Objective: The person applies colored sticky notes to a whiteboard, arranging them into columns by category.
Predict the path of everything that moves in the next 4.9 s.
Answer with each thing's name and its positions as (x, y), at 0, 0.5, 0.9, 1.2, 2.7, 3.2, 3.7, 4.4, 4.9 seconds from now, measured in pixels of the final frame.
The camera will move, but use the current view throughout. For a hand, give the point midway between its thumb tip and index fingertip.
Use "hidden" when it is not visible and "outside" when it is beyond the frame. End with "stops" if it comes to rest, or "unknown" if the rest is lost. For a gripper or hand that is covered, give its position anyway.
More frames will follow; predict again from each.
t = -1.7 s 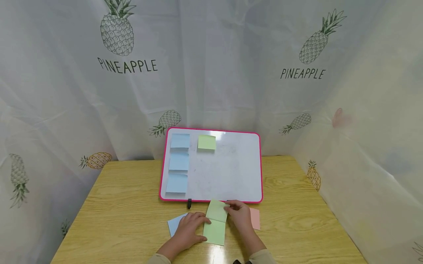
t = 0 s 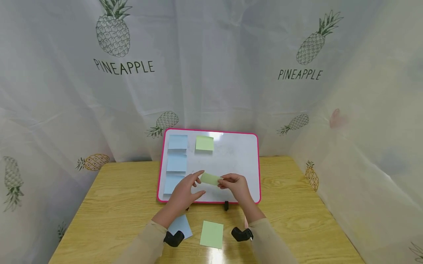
green sticky note: (211, 179) (205, 167) stops
left hand: (205, 185) (201, 171) (198, 166) (198, 165) (199, 167) (200, 168) (200, 170) (202, 170) (203, 174)
right hand: (220, 182) (214, 175) (210, 171) (210, 170) (207, 169) (207, 170) (208, 170) (211, 171) (214, 172)

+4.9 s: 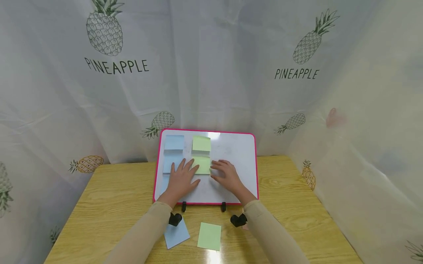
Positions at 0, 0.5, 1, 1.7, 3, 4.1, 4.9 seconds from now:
green sticky note: hidden hidden hidden (209, 236) (209, 236) (210, 230) (213, 224)
left hand: (199, 175) (200, 185) (203, 204) (205, 232) (205, 244) (202, 240) (203, 244)
right hand: (211, 173) (211, 184) (211, 205) (210, 233) (212, 243) (214, 232) (218, 222)

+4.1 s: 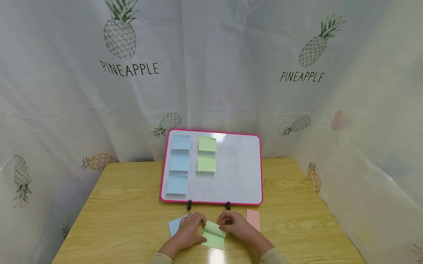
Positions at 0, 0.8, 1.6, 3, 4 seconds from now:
green sticky note: (215, 228) (218, 223) (218, 223) (218, 218) (219, 214)
right hand: (219, 230) (223, 221) (224, 227) (225, 220) (227, 215)

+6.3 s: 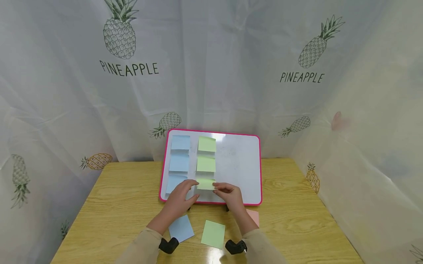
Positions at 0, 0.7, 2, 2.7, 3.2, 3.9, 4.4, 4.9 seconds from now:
left hand: (199, 193) (201, 193) (199, 194) (201, 194) (201, 195) (204, 196) (217, 208) (230, 222)
right hand: (215, 192) (213, 193) (209, 192) (209, 191) (213, 192) (220, 198) (233, 210) (247, 218)

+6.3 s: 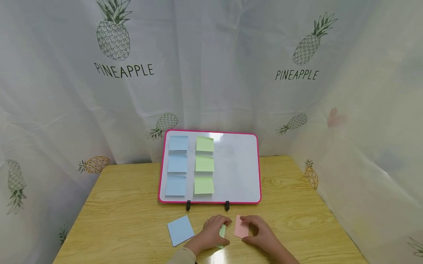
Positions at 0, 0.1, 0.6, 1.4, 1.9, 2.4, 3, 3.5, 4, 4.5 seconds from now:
pink sticky note: hidden hidden (237, 232) (237, 230) (239, 225) (241, 224) (240, 221) (241, 218) (243, 215) (245, 211)
pink sticky note pad: (242, 227) (240, 228) (236, 233) (235, 239) stops
right hand: (244, 235) (243, 236) (240, 239) (242, 231) (244, 225) (247, 226) (245, 223) (246, 219) (248, 216) (251, 209)

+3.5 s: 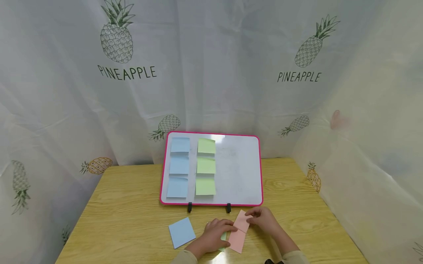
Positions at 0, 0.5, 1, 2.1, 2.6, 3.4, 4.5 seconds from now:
pink sticky note: (243, 221) (244, 218) (247, 214) (237, 164) (234, 151) (230, 147) (229, 146)
left hand: (237, 243) (236, 243) (236, 243) (231, 185) (220, 156) (216, 148) (227, 149)
right hand: (248, 222) (250, 218) (253, 212) (246, 168) (239, 156) (234, 151) (233, 150)

